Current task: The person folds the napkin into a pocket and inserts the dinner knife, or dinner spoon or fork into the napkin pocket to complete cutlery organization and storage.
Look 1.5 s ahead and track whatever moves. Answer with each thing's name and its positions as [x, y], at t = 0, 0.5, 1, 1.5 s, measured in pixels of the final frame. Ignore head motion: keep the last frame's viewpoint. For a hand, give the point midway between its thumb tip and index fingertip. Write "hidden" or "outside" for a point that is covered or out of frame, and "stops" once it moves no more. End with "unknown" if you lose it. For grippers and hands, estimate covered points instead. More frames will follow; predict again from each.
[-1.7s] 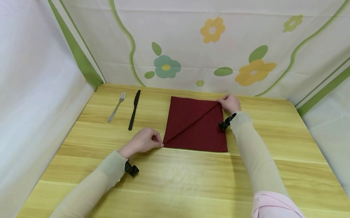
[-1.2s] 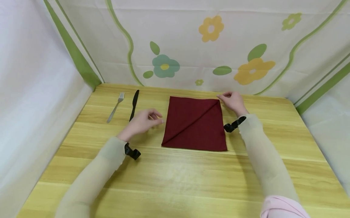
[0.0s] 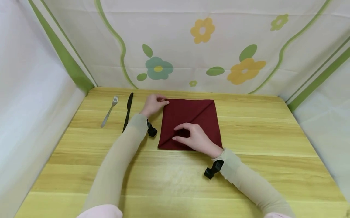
right hand: [174, 135] [167, 142] [162, 146] [159, 148]

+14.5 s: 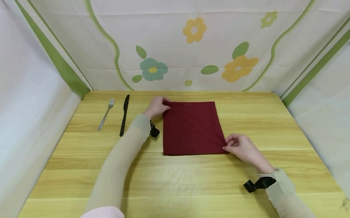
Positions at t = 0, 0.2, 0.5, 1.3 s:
left hand: [170, 104] [171, 103] [170, 103] [164, 108]
right hand: [225, 146] [226, 145] [227, 144] [229, 134]

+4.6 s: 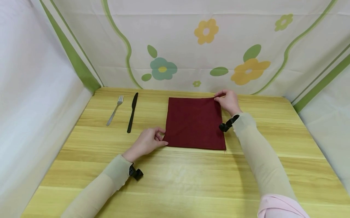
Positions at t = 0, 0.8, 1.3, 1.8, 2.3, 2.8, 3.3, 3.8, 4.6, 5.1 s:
left hand: [166, 139] [165, 135] [177, 128] [185, 126] [193, 129] [207, 138] [216, 147] [218, 147] [218, 143] [217, 142]
right hand: [216, 97] [217, 94] [224, 95] [228, 104] [230, 116] [232, 130] [230, 140] [225, 143] [225, 137] [225, 140]

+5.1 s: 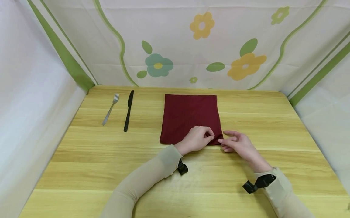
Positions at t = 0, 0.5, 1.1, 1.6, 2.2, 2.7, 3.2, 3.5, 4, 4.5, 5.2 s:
left hand: [214, 138] [214, 138] [211, 132] [210, 128] [198, 117] [192, 113] [186, 110] [182, 108] [177, 103] [173, 97] [169, 96]
right hand: [223, 136] [220, 140] [222, 140] [224, 143] stops

